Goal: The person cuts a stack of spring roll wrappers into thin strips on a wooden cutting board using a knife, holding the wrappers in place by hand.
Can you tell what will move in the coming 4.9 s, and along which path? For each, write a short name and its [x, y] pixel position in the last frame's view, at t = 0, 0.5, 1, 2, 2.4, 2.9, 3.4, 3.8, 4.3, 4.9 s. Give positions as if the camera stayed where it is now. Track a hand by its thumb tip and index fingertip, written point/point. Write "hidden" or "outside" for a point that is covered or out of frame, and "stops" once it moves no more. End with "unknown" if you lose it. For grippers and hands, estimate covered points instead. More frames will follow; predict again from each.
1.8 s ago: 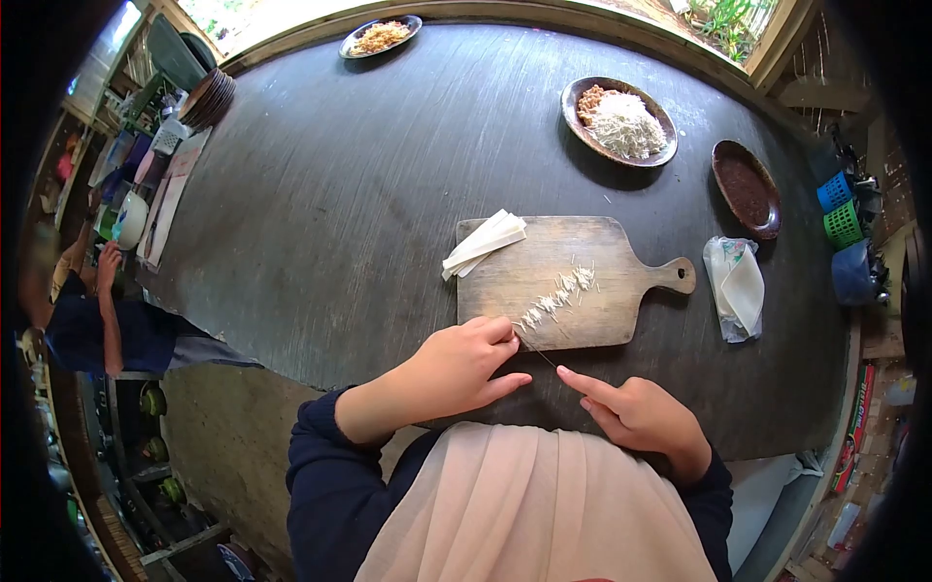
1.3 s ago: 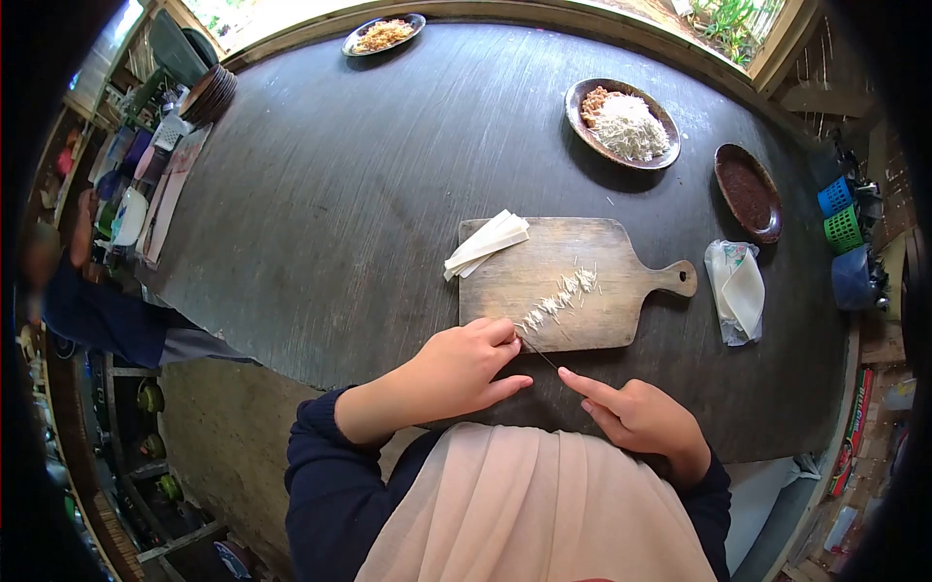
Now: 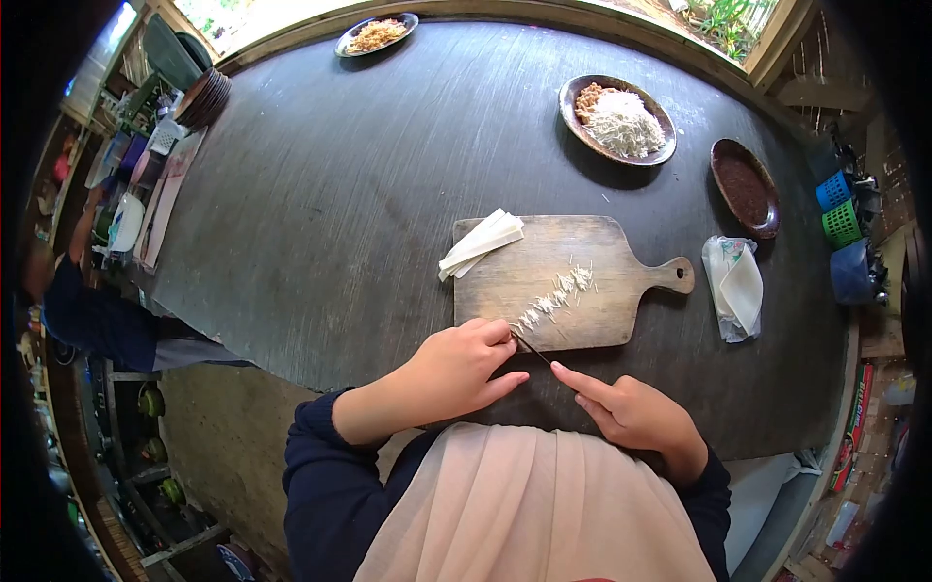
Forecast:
left hand: [519, 379]/[510, 351] [521, 376]/[512, 349] [521, 379]/[511, 353] [517, 370]/[508, 351] [520, 373]/[509, 353] [521, 372]/[509, 351] [519, 373]/[507, 352] [520, 370]/[506, 352] [515, 358]/[507, 355] [513, 350]/[508, 345]

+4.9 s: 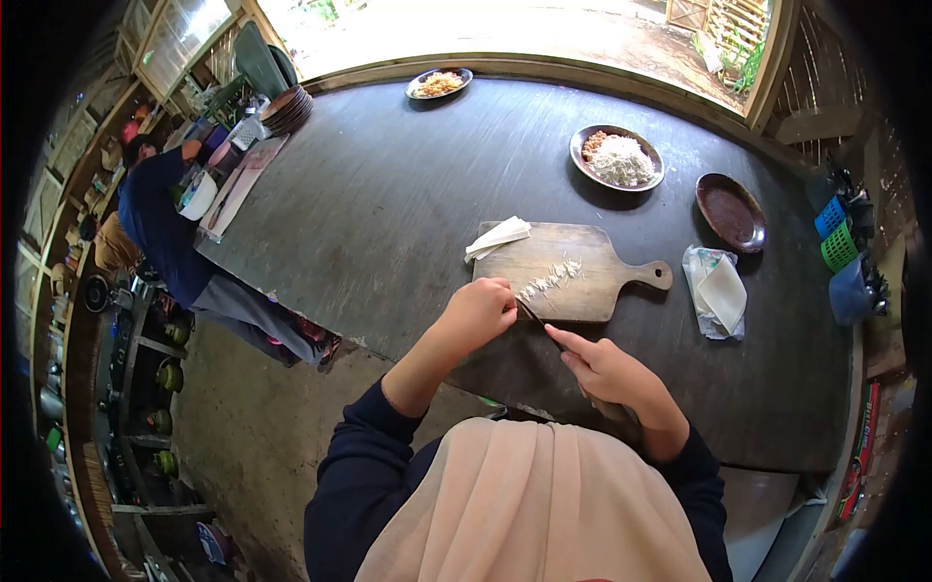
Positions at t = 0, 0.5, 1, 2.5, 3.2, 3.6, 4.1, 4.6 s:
kitchen knife with dark blade: [539, 322] [553, 323] stops
left hand: [512, 312]/[510, 311] [512, 330]/[511, 316] [526, 322]/[508, 317] [506, 325]/[518, 307] [513, 327]/[516, 306] [518, 329]/[515, 307] [520, 332]/[515, 307] [522, 323]/[519, 305]
right hand: [566, 359]/[549, 329] [571, 364]/[561, 329] [582, 358]/[568, 324] [577, 367]/[563, 327] stops

